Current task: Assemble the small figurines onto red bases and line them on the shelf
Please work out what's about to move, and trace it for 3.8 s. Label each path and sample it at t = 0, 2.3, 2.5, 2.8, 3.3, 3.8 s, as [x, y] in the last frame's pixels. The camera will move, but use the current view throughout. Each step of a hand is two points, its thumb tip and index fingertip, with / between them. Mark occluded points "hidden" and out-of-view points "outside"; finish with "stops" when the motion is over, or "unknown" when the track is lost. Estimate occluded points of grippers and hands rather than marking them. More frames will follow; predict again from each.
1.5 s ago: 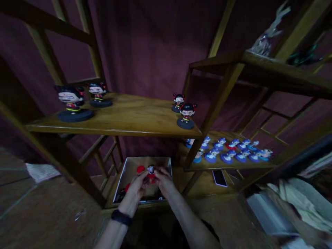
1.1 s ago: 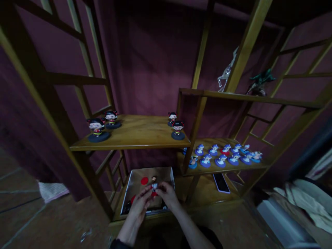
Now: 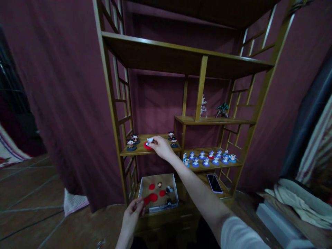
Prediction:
right hand: [149, 145]/[148, 143] [144, 142]/[145, 140] [144, 142]/[145, 140] [144, 143]/[146, 140] [160, 187]/[153, 185] [172, 188]/[169, 186]

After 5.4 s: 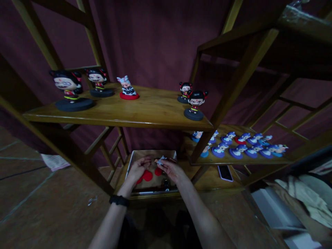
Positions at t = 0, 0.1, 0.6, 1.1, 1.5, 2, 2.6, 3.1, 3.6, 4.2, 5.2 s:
white-haired figurine: [160, 162] [160, 162] [155, 161] [165, 158] [166, 157] [163, 159] [160, 161] [160, 162] [155, 164] [154, 162] [155, 160]
round red base: [148, 176] [148, 176] [148, 176] [150, 176] [151, 166] [155, 162] [155, 164] [155, 165] [153, 167] [154, 167] [155, 165]
left hand: [151, 164]/[152, 159] [156, 165]/[156, 159] [152, 162]/[155, 163] [150, 178]/[153, 176] [153, 166]/[152, 167] [158, 165]/[157, 165] [157, 164]/[157, 165] [156, 165]/[156, 166] [155, 166]/[154, 167] [153, 164]/[154, 163] [154, 161]/[154, 161]
right hand: [162, 161]/[163, 159] [162, 161]/[163, 157] [156, 161]/[156, 159] [164, 157]/[166, 156] [164, 157]/[166, 155] [162, 160]/[161, 156] [161, 162]/[159, 156] [160, 164]/[156, 159] [158, 168]/[152, 161] [157, 163]/[156, 160] [157, 161]/[157, 160]

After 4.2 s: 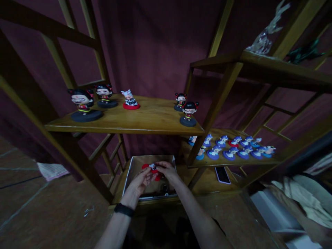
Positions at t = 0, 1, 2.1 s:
white-haired figurine: [153, 167] [154, 164] [155, 177]
round red base: [154, 172] [154, 170] [157, 187]
left hand: [152, 169]/[153, 168] [154, 165]/[153, 165] [153, 175]/[154, 176]
right hand: [156, 168]/[155, 165] [156, 166]/[156, 165] [164, 183]/[161, 177]

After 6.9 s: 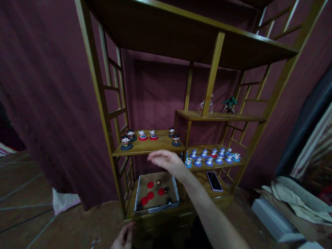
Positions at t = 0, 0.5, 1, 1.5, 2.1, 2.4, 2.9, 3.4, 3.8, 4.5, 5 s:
right hand: [155, 162]/[149, 157] [169, 196]/[166, 195] [160, 185]/[156, 183] [151, 190]/[151, 184] [150, 189]/[148, 186] [151, 187]/[150, 184] [161, 177]/[160, 178] unknown

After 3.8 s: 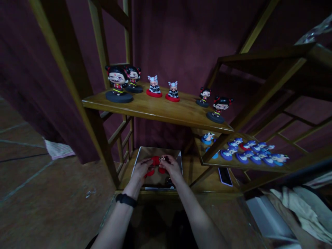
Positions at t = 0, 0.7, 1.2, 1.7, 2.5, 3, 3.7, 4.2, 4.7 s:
round red base: [156, 160] [155, 162] [156, 163] [156, 164] [157, 163] [158, 164] [161, 154] [162, 154] [164, 156]
small dark-haired figurine: [163, 158] [161, 161] [162, 161] [162, 163] [155, 158] [158, 159] [160, 160] [157, 161] [160, 159]
left hand: [154, 161]/[153, 160] [156, 161]/[155, 161] [157, 160]/[157, 162] [158, 161]/[157, 165] [156, 161]/[155, 160] [157, 163]/[156, 161] [158, 161]/[157, 153] [157, 160]/[156, 154] [160, 161]/[159, 156]

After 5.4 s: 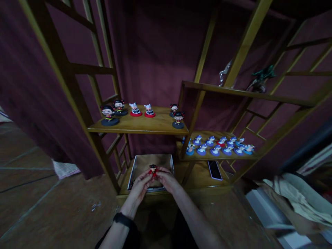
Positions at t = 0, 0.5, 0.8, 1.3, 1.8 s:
round red base: [153, 174] [155, 174] [158, 182] [153, 177] [156, 168]
small dark-haired figurine: [153, 169] [156, 167] [163, 175] [152, 169] [152, 160]
left hand: [153, 176]/[152, 170] [159, 180]/[154, 168] [167, 192]/[157, 175] [162, 182]/[154, 168] [163, 174]/[152, 155]
right hand: [157, 173]/[156, 170] [163, 176]/[160, 168] [164, 184]/[164, 179] [158, 179]/[158, 167] [163, 176]/[161, 159]

